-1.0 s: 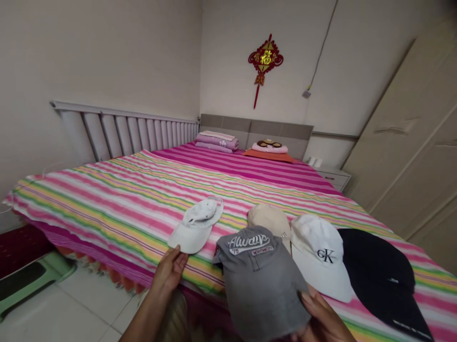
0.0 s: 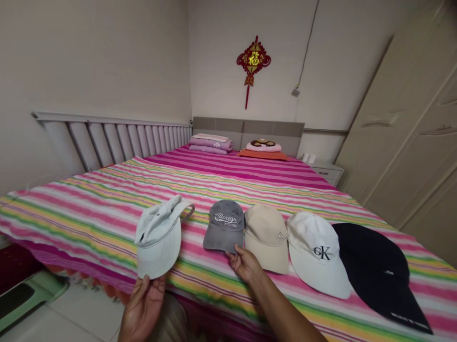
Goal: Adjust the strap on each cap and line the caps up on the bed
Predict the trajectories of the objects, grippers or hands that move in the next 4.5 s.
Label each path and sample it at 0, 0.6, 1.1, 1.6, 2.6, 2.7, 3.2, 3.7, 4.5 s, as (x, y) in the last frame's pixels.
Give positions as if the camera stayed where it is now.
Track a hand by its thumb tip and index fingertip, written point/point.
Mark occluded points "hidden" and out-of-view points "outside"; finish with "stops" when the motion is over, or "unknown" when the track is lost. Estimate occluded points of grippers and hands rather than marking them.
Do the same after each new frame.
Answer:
pale blue-white cap with brass buckle: (160, 236) (180, 237) (274, 302) (295, 326) outside outside outside outside outside
left hand: (151, 277)/(146, 258) (163, 289)/(159, 265) unknown
right hand: (233, 242)/(232, 244) (233, 256)/(225, 270) (308, 321)/(282, 282) (334, 338)/(311, 311) outside/(330, 307) outside/(331, 312) outside outside/(355, 340) outside

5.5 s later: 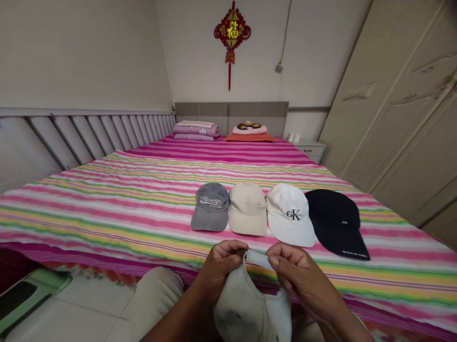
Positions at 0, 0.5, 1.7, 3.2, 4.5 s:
left hand: (241, 261)/(245, 247) (244, 267)/(245, 248) (250, 273)/(253, 257) (246, 267)/(239, 237) (232, 246)/(240, 248)
right hand: (267, 253)/(267, 261) (263, 253)/(268, 269) (257, 263)/(264, 276) (250, 258)/(256, 271) (248, 259)/(252, 262)

